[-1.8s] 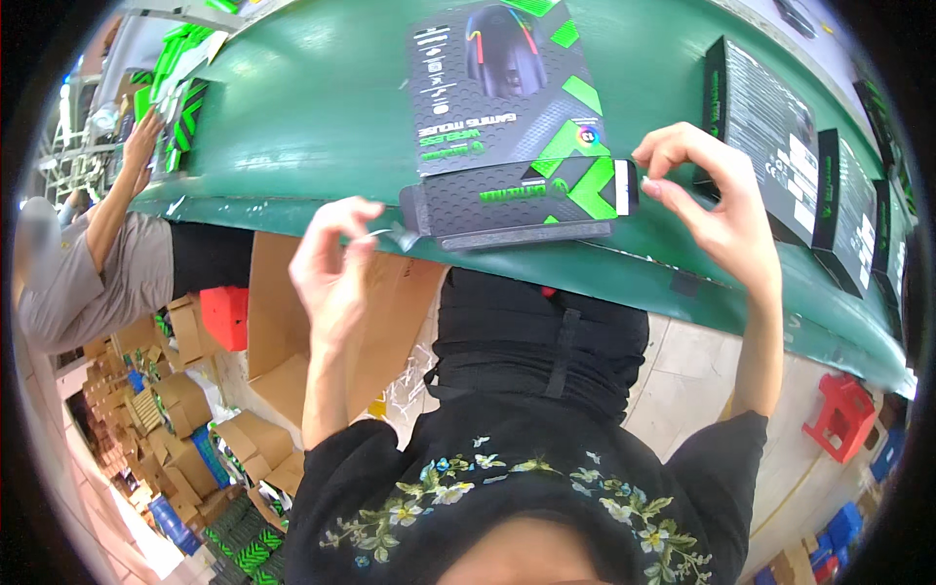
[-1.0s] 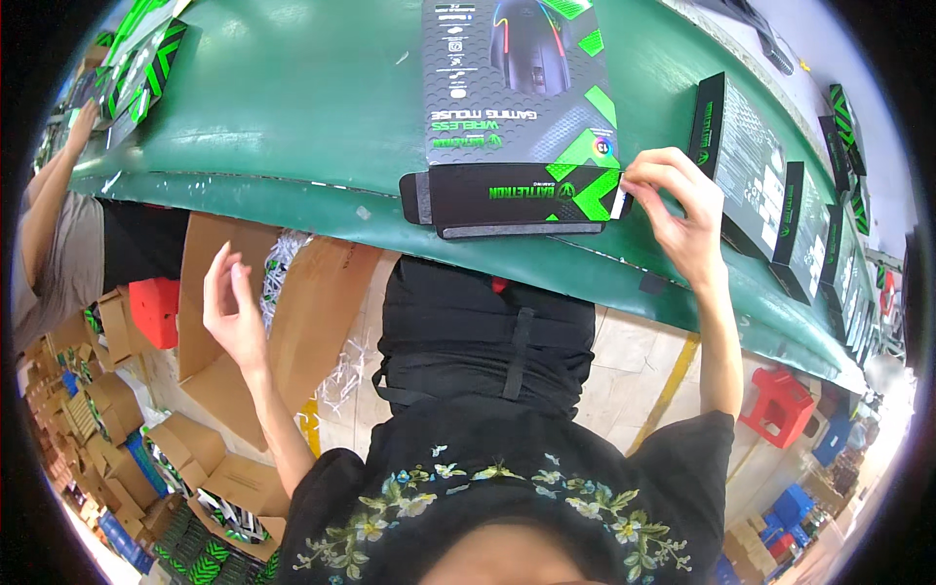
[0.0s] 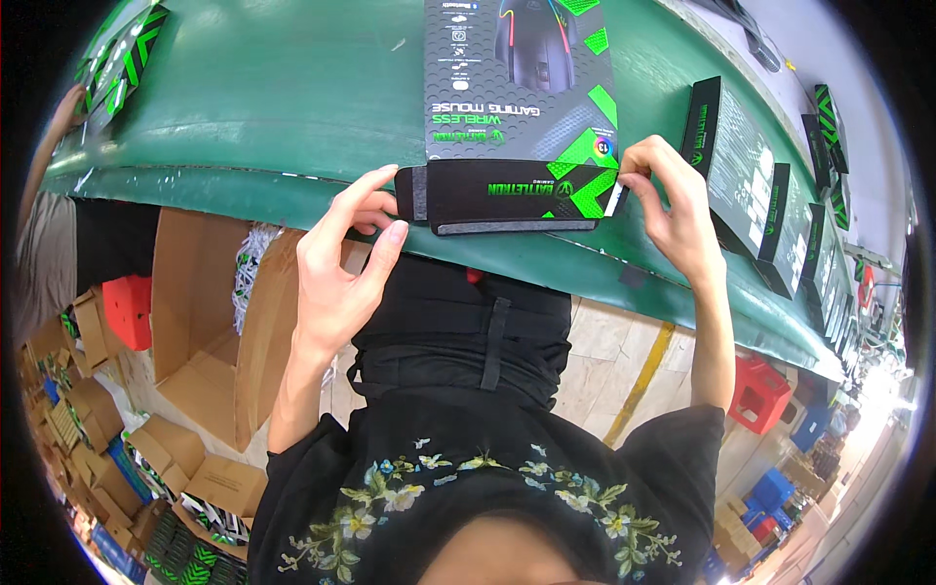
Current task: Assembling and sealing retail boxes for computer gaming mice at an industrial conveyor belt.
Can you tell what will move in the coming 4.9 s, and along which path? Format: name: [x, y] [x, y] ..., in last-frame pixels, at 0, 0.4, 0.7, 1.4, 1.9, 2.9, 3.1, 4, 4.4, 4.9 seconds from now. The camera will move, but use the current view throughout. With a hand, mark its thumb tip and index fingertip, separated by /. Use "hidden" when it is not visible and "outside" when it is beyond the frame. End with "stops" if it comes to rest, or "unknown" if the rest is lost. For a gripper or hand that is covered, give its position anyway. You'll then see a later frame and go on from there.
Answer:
black and green gaming mouse box: [519, 117] [521, 119] [567, 109] [606, 129] [591, 138] [638, 102] [669, 103] [672, 143] [683, 138] [742, 127]
small white tape backing strip: [614, 197] [402, 256] [262, 309] hidden hidden hidden hidden hidden hidden hidden
left hand: [403, 228]/[391, 169] [415, 230]/[407, 170] [493, 216]/[502, 170] [494, 215]/[542, 186] [513, 204]/[585, 191] [379, 136]/[385, 66] [337, 115]/[360, 88] [488, 197]/[413, 106] [518, 198]/[341, 9] [438, 205]/outside
right hand: [632, 179]/[635, 170] [725, 210]/[731, 207] [434, 231]/[427, 180] [692, 227]/[690, 171] [680, 225]/[671, 163] [738, 158]/[683, 89] [721, 130]/[675, 78] [698, 207]/[704, 135] [692, 216]/[683, 156] [775, 228]/[753, 70]

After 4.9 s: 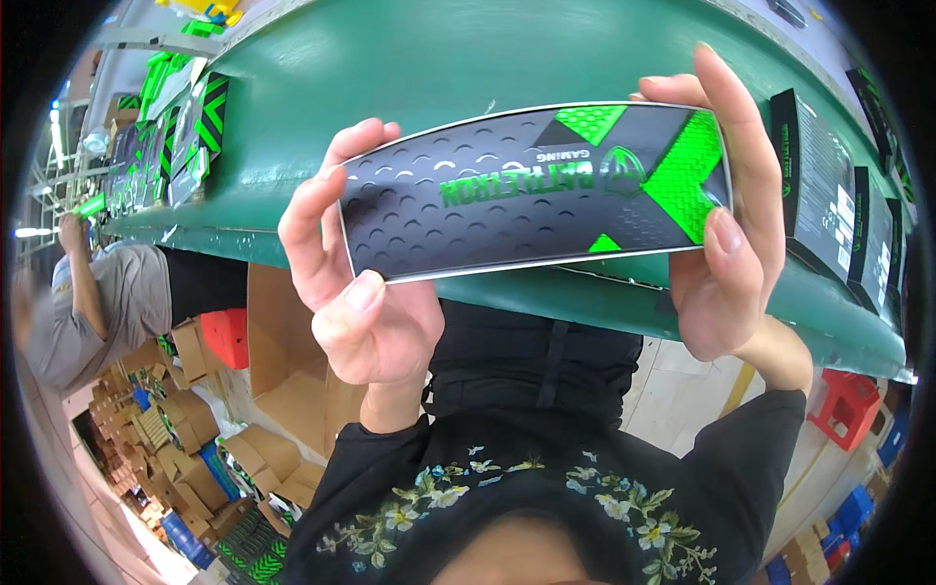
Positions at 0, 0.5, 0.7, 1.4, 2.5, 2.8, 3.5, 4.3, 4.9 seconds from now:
black and green gaming mouse box: [534, 190] [537, 163] [647, 175] [715, 172] [806, 221] stops
black and green gaming mouse box: [197, 135] [197, 135] [197, 135] [263, 144] [448, 146] [455, 143] [466, 149] [484, 149] [499, 151]
small white tape backing strip: hidden hidden hidden hidden [373, 246] [377, 244] [386, 246] [403, 251] [412, 261]
small white tape backing strip: hidden hidden hidden hidden [561, 213] [567, 205] [585, 212] [605, 222] [582, 317]
left hand: [370, 302]/[307, 139] [369, 191]/[306, 80] [342, 166]/[301, 87] [326, 148]/[316, 119] [367, 231]/[359, 224] [370, 231]/[362, 226] [376, 218]/[371, 211] [401, 239]/[389, 230] [388, 256]/[382, 251]
right hand: [765, 267]/[701, 33] [671, 107]/[663, 12] [739, 40]/[708, 24] [641, 182]/[614, 128] [572, 186]/[574, 178] [581, 183]/[584, 171] [597, 186]/[607, 174] [627, 199]/[620, 177] [601, 301]/[595, 289]

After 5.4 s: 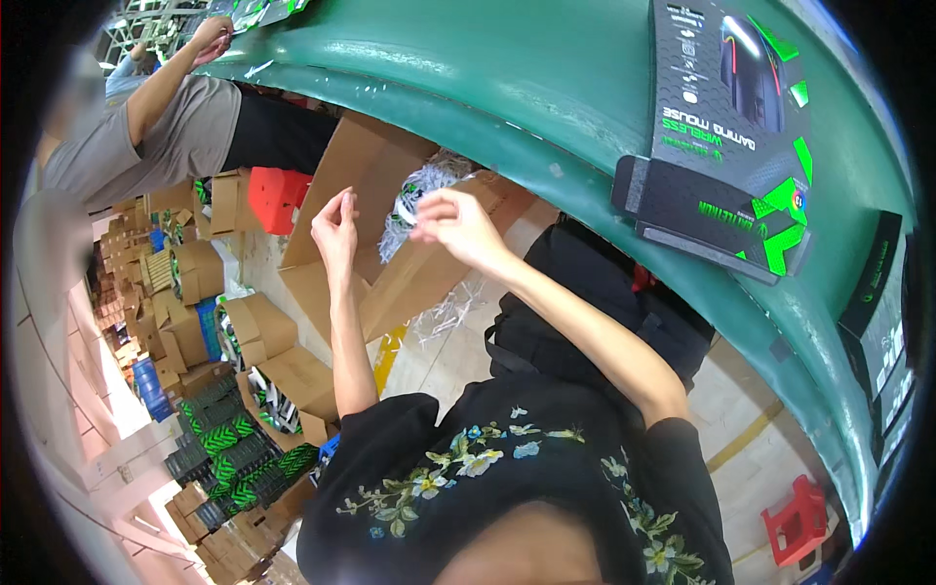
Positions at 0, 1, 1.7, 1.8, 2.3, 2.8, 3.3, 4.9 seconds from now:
black and green gaming mouse box: [727, 139] [726, 141] [680, 55] [678, 55] [692, 81] [716, 92] [747, 107] [811, 103]
left hand: [351, 193]/[350, 189] [616, 184]/[678, 171] outside outside [523, 32]/[506, 3] [602, 104]/[561, 30] [646, 108]/outside outside
right hand: [422, 230]/[421, 216] [803, 290]/[802, 221] [857, 140]/[825, 47] [854, 137]/[821, 42] [870, 177]/[817, 99] [816, 192]/[833, 78] [850, 213]/[819, 118] [840, 82]/[817, 39]

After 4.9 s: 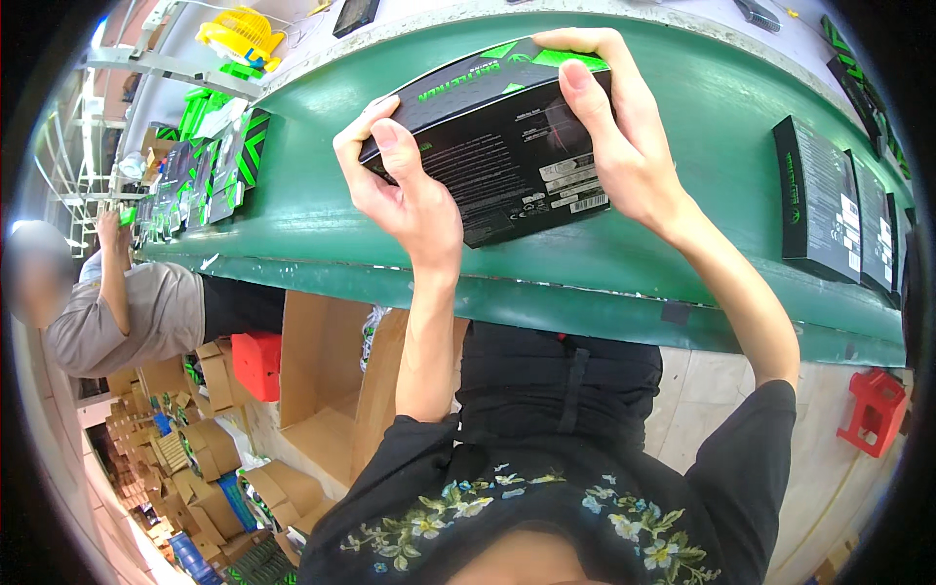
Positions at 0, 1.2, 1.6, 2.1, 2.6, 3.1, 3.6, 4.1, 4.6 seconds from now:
black and green gaming mouse box: [497, 143] [735, 134] [744, 137] [762, 149] stops
black and green gaming mouse box: [237, 164] [249, 154] [380, 166] [460, 175] [467, 175] [473, 176] [478, 183] [472, 222] [472, 222]
small white tape backing strip: hidden hidden [335, 255] [335, 255] [394, 259] [396, 265] [304, 318] hidden hidden
small white tape backing strip: hidden hidden hidden [551, 235] [562, 232] [566, 241] [582, 238] [385, 385] hidden
left hand: [401, 114]/[388, 103] [271, 181]/[268, 164] [465, 212]/[461, 183] [376, 239]/[367, 212] [391, 241]/[389, 234] [388, 245]/[380, 248] [282, 329]/[281, 325] [292, 342]/[297, 334] [385, 285]/[375, 254]
right hand: [569, 66]/[543, 43] [666, 71]/[674, 36] [697, 60]/[713, 46] [658, 85]/[660, 48] [564, 216]/[564, 208] [568, 220]/[577, 208] [585, 221]/[592, 207] [389, 369]/[380, 364] [630, 253]/[602, 208]

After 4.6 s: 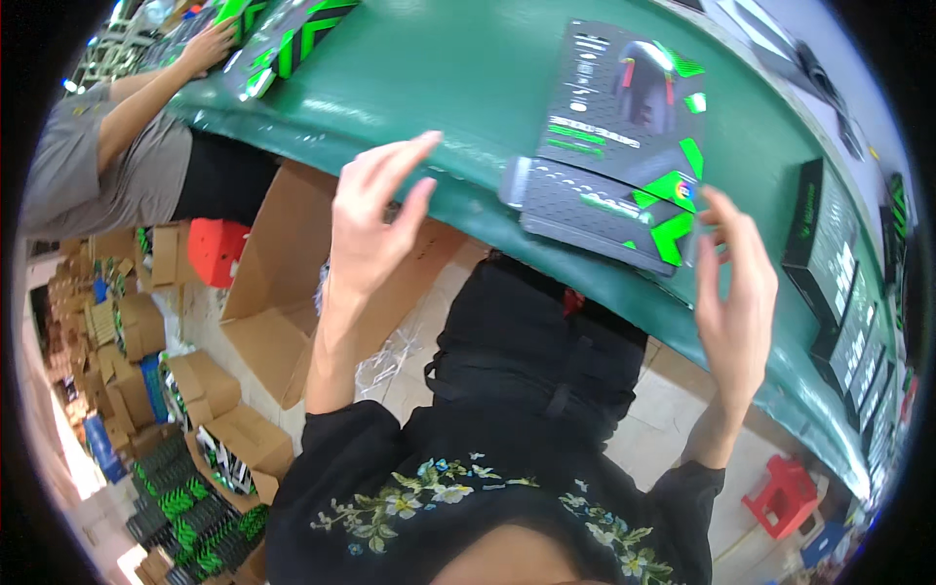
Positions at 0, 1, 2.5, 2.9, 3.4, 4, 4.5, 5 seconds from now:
black and green gaming mouse box: [617, 146] [649, 132] [689, 26] [702, 29] [718, 49] [730, 61] [769, 83] [779, 193]
left hand: [418, 180]/[427, 140] [530, 212]/[573, 163] outside [475, 31]/outside [532, 20]/outside [513, 16]/outside [661, 38]/outside [486, 29]/outside
right hand: [696, 251]/[695, 199] [727, 247]/[684, 205] [740, 66]/[706, 28] [738, 93]/[723, 40] [723, 84]/[729, 29] [768, 93]/[737, 25] [716, 66]/[755, 40] [809, 100]/[793, 93]

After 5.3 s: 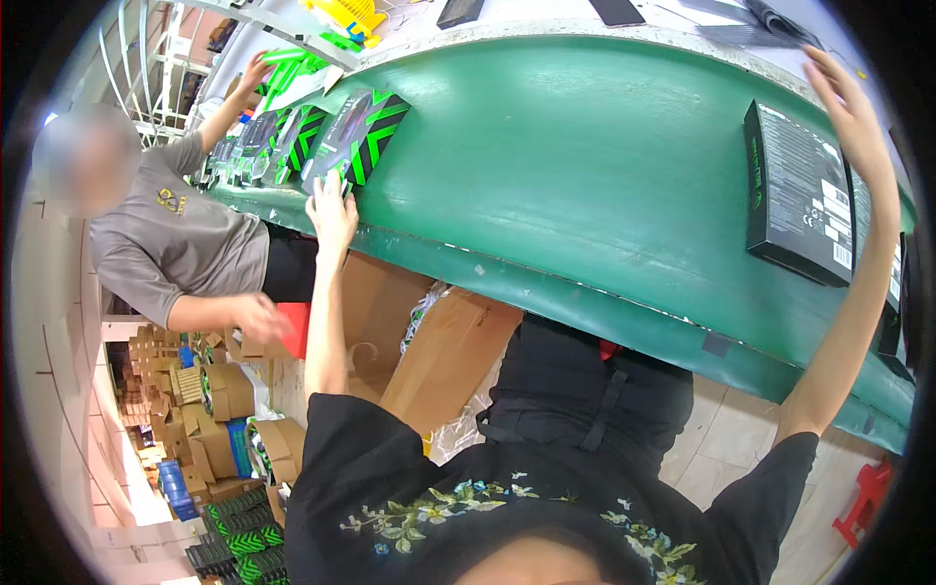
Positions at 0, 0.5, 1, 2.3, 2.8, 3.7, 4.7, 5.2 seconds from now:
black and green gaming mouse box: [355, 139] [480, 155] [516, 156] [528, 161] [533, 158] [540, 160] [550, 168] [549, 172]
small white tape backing strip: hidden [422, 218] [450, 224] [450, 259] [494, 287] [498, 284] [503, 314] [516, 318]
small white tape backing strip: hidden [555, 198] [594, 206] [617, 209] [625, 214] [639, 218] [661, 223] [664, 224]
left hand: [350, 199]/[334, 169] [558, 236]/[540, 179] [452, 219]/[449, 191] [455, 237]/[448, 230] [500, 269]/[500, 257] [501, 267]/[505, 255] [520, 294]/[529, 278] [537, 300]/[547, 286]
right hand: [808, 67]/[806, 53] [600, 182]/[595, 156] [602, 187]/[599, 180] [627, 194]/[630, 180] [633, 192]/[633, 180] [644, 188]/[650, 179] [666, 202]/[672, 195] [673, 198]/[674, 189]

